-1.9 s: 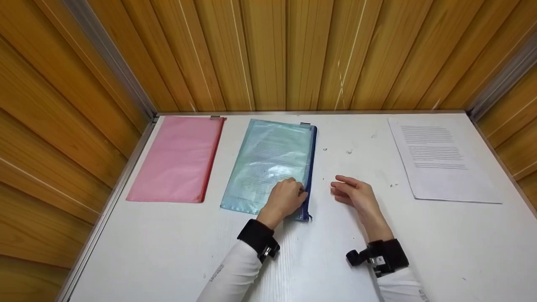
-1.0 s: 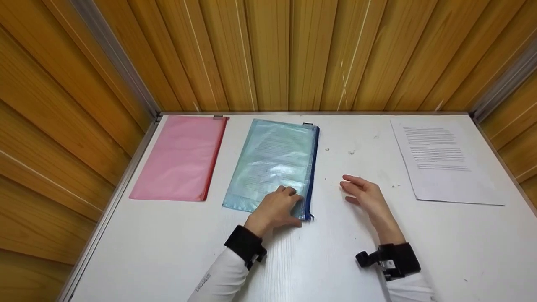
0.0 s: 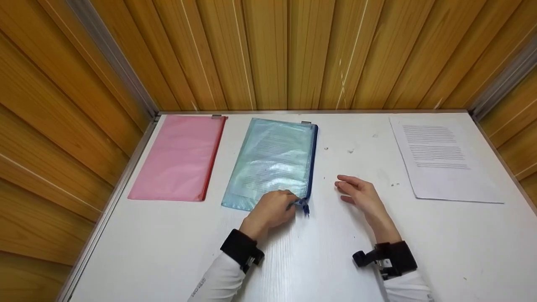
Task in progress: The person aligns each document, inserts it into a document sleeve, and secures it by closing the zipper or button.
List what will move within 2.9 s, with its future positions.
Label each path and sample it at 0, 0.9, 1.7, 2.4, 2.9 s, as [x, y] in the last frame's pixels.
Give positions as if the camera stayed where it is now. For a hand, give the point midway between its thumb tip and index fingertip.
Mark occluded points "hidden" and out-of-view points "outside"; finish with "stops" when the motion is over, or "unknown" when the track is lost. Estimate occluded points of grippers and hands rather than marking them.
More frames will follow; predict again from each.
left hand: [301, 206] [299, 190] [299, 194] [302, 190] [299, 189]
right hand: [343, 183] [314, 194] [315, 193] [327, 186] [332, 183]

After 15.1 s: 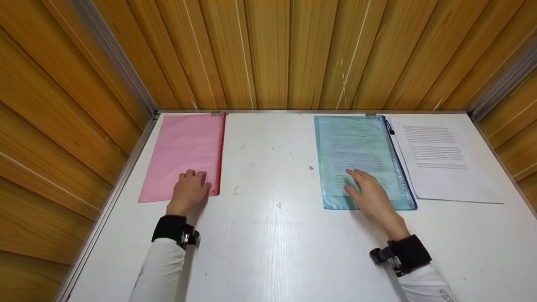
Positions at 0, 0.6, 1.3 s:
pink zipper document sleeve: [185, 156] [211, 164] [217, 165]
left hand: [211, 182] [244, 188] [221, 178]

